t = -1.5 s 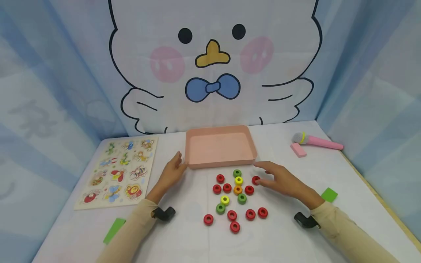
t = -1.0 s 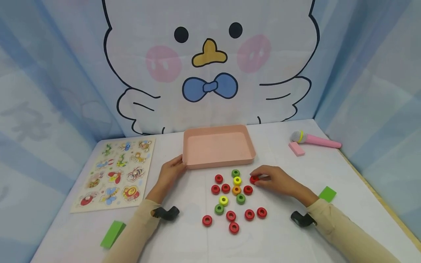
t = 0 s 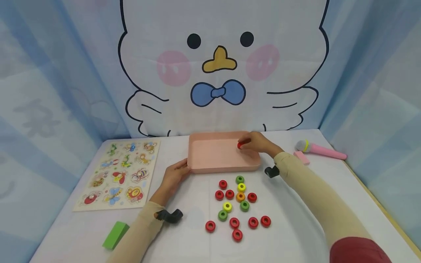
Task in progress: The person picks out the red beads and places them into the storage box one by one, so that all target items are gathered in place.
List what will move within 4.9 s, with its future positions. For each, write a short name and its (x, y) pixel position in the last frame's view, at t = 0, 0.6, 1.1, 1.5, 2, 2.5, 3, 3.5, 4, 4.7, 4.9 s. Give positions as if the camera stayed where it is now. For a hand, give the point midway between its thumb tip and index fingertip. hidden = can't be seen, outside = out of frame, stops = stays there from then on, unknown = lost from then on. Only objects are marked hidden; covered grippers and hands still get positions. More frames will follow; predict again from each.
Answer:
red bead: (252, 197) (252, 197) (252, 197) (252, 197) (252, 196) (252, 189) (245, 165) (239, 155) stops
right hand: (241, 145) (238, 144) (245, 146) (253, 168) (250, 196) (251, 189) (245, 165) (239, 154) (239, 154) (255, 167) (260, 187)

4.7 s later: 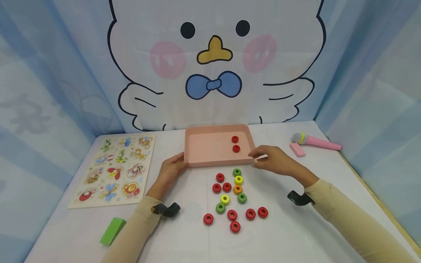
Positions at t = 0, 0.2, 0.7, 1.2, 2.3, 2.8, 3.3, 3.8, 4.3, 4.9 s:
red bead: (263, 213) (263, 213) (263, 212) (260, 200) (222, 152) stops
right hand: (252, 161) (257, 180) (260, 211) (258, 200) (223, 153) (221, 154) (221, 154) (234, 154) (250, 187) (249, 212)

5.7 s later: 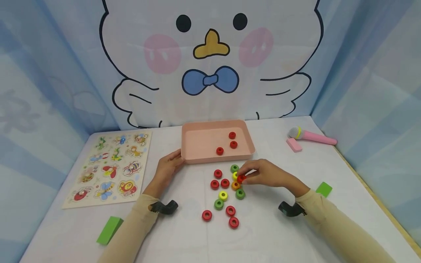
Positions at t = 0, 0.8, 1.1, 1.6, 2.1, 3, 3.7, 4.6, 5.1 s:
red bead: (241, 178) (221, 139) stops
red bead: (225, 183) (225, 183) (225, 183) (225, 183) (225, 183) (225, 183) (224, 184) (222, 148) (220, 131)
right hand: (241, 179) (221, 139) (220, 138) (221, 139) (224, 138) (228, 177) (223, 185) (223, 147) (220, 130)

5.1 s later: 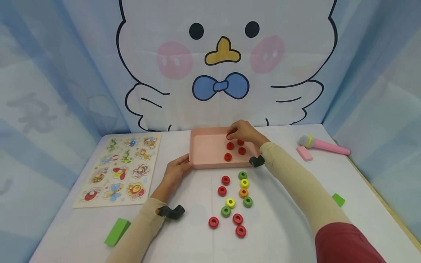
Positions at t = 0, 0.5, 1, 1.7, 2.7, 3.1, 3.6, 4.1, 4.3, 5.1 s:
red bead: (226, 180) (226, 180) (226, 180) (226, 180) (226, 180) (226, 180) (226, 181) (221, 167) (217, 156) (216, 154)
right hand: (229, 136) (229, 136) (229, 137) (229, 136) (227, 174) (224, 180) (225, 182) (222, 167) (218, 157) (215, 153)

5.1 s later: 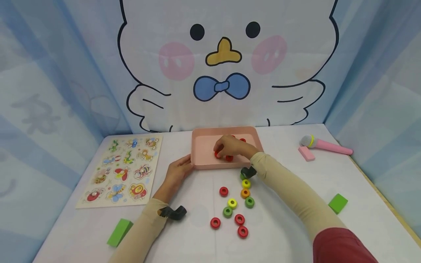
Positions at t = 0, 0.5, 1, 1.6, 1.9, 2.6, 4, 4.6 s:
red bead: (224, 191) (224, 191) (224, 191) (224, 191) (224, 191) (218, 155) (219, 146) (220, 146)
right hand: (217, 154) (217, 153) (225, 163) (223, 190) (223, 193) (219, 155) (219, 145) (226, 156)

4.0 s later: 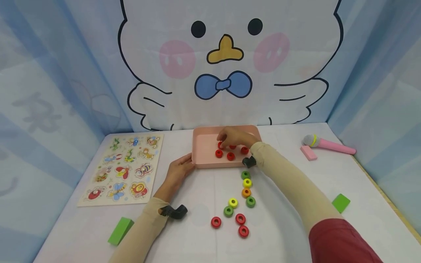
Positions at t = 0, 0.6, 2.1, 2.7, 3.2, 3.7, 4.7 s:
red bead: (241, 218) (241, 218) (240, 219) (236, 172) (225, 139) stops
right hand: (220, 144) (227, 155) (240, 220) (237, 174) (226, 139) (223, 133) (223, 136)

